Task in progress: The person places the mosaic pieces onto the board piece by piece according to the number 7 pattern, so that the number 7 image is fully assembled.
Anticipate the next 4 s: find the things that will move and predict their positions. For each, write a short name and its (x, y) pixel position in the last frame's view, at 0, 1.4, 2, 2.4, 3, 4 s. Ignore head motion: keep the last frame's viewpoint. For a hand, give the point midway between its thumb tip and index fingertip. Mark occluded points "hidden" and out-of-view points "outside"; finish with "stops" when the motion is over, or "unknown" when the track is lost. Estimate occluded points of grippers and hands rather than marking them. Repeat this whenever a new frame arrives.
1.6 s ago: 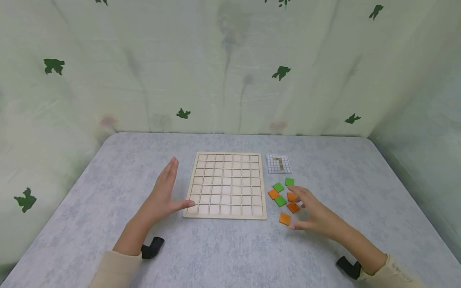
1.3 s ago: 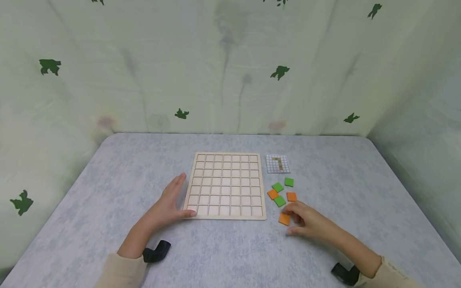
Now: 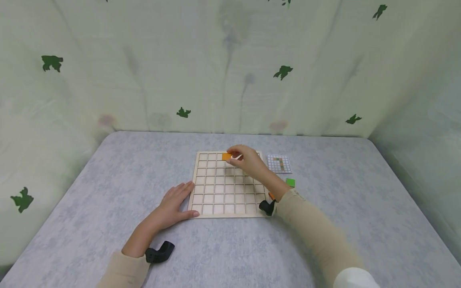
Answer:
green square tile: (290, 182) (290, 182) (290, 182) (290, 182) (271, 161) (230, 163)
right hand: (220, 157) (227, 148) (276, 170) (284, 182) (265, 162) (222, 163)

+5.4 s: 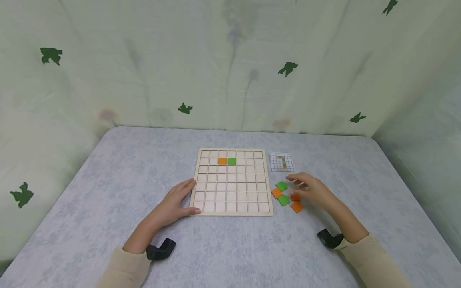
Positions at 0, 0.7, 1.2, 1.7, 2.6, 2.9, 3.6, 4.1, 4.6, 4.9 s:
orange square tile: (295, 197) (295, 192) (272, 163) (245, 155) (241, 161) stops
green square tile: (282, 186) (282, 186) (282, 186) (282, 186) (282, 186) (282, 186) (282, 186) (281, 179) (255, 154) (244, 156)
right hand: (280, 185) (287, 192) (265, 165) (238, 154) (234, 157) (249, 155) (274, 185) (273, 180) (248, 155) (238, 156)

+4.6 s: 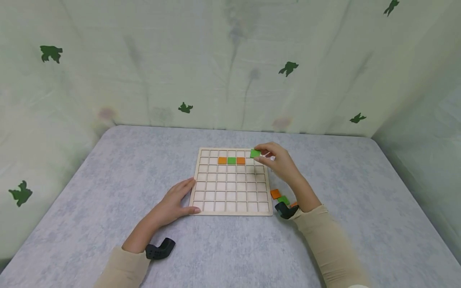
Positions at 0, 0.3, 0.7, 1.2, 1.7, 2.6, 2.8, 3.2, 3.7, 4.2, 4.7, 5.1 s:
green square tile: (255, 154) (244, 156) (243, 168) stops
orange square tile: (275, 194) (275, 194) (275, 194) (275, 194) (275, 194) (273, 188) (266, 178) (245, 174) (241, 177) stops
right hand: (248, 155) (238, 156) (234, 167) (237, 163) (262, 172) (263, 188) (257, 179) (236, 174) (232, 178) (250, 171) (273, 198) (274, 201)

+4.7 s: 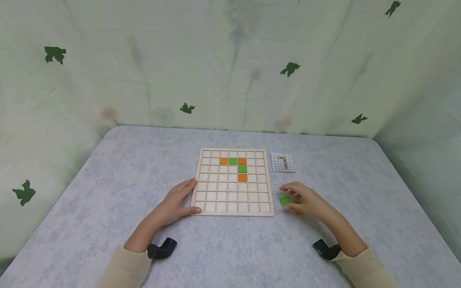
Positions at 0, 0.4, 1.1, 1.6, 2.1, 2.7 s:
green square tile: (285, 201) (285, 201) (253, 183) (243, 186) stops
right hand: (275, 198) (275, 202) (245, 185) (234, 186) (243, 181) (283, 201)

